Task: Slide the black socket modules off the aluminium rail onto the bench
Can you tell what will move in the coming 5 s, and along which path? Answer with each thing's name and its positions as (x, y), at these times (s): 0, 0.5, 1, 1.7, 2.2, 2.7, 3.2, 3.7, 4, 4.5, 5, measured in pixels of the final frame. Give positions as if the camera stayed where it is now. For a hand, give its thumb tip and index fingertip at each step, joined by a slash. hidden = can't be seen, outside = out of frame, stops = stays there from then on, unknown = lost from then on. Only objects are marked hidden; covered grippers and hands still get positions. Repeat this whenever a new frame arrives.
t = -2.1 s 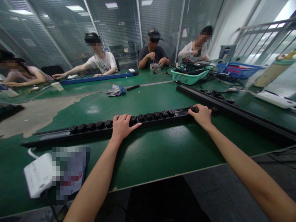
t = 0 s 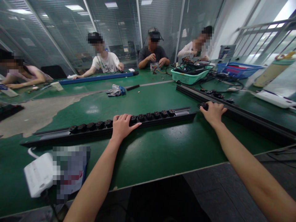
right hand: (201, 107)/(206, 105) (203, 106)/(206, 109) (188, 107)/(185, 106) (170, 113)/(167, 111) (170, 113)/(166, 110) (171, 113)/(167, 109) stops

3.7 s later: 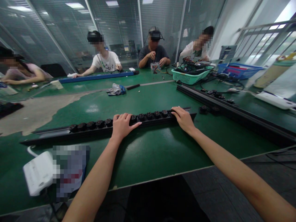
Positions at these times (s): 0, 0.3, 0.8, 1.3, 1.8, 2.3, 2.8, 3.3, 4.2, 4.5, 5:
black socket module: (173, 112) (174, 112) (174, 112) (174, 112) (174, 112) (176, 112) (177, 112) (179, 112) stops
right hand: (172, 112)/(169, 109) (173, 112)/(169, 109) (173, 112)/(170, 109) (173, 112)/(170, 109) (174, 111)/(170, 109) (175, 111)/(172, 109) (176, 111)/(173, 109) (177, 111)/(174, 108) (177, 110)/(177, 109) stops

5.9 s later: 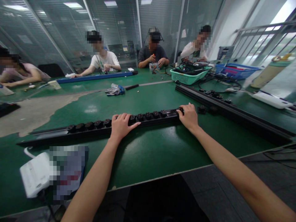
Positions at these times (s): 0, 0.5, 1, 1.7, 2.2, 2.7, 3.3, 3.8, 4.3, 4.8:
black socket module: (180, 111) (181, 111) (182, 110) (185, 110) (187, 109) (189, 109) (193, 108) (194, 108) (198, 108) (200, 109)
right hand: (178, 110)/(178, 109) (178, 110)/(179, 109) (180, 109)/(180, 109) (182, 109)/(183, 108) (184, 108)/(185, 108) (186, 107)/(187, 108) (191, 108)/(191, 107) (192, 108)/(192, 107) (196, 109)/(197, 107) (199, 104)/(198, 101)

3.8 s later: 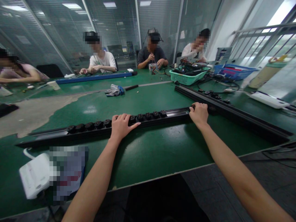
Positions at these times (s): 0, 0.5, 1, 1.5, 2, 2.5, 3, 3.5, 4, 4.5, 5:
black socket module: (193, 109) (197, 109) (199, 110) stops
black socket module: (163, 114) (163, 114) (163, 114) (163, 114) (163, 114) (164, 114) (166, 114) (168, 114) (170, 114) (170, 114) (174, 113)
right hand: (191, 108)/(191, 107) (196, 109)/(196, 107) (198, 104)/(198, 102) (164, 119)/(160, 110) (163, 116)/(159, 110) (164, 115)/(160, 110) (166, 115)/(162, 110) (167, 114)/(163, 110) (168, 114)/(165, 111) (168, 114)/(165, 111) (171, 113)/(169, 110)

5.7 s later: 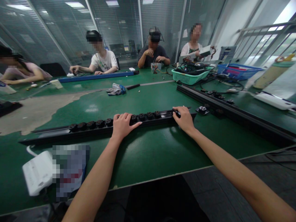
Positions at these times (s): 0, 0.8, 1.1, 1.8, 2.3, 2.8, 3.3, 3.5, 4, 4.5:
black socket module: (177, 113) (179, 112) (180, 111) (180, 111) (181, 111) (183, 110) (184, 110) (185, 110) (187, 110) (189, 110)
right hand: (174, 113)/(172, 110) (176, 112)/(174, 109) (177, 112)/(175, 109) (176, 112)/(178, 107) (176, 111)/(179, 111) (179, 110)/(181, 110) (180, 110)/(183, 111) (181, 110)/(183, 111) (184, 110)/(186, 110) (185, 109)/(188, 109)

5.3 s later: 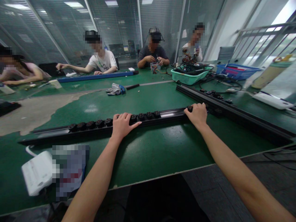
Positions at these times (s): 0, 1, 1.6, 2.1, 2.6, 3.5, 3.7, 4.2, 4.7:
black socket module: (190, 109) (193, 109) (197, 108) (197, 108) (192, 107) (188, 107) stops
right hand: (186, 109)/(189, 109) (190, 108)/(195, 107) (194, 108)/(199, 108) (195, 108)/(199, 106) (191, 107)/(194, 106) (161, 122)/(155, 112) (160, 123)/(155, 112) (159, 121)/(152, 112) (161, 119)/(152, 114)

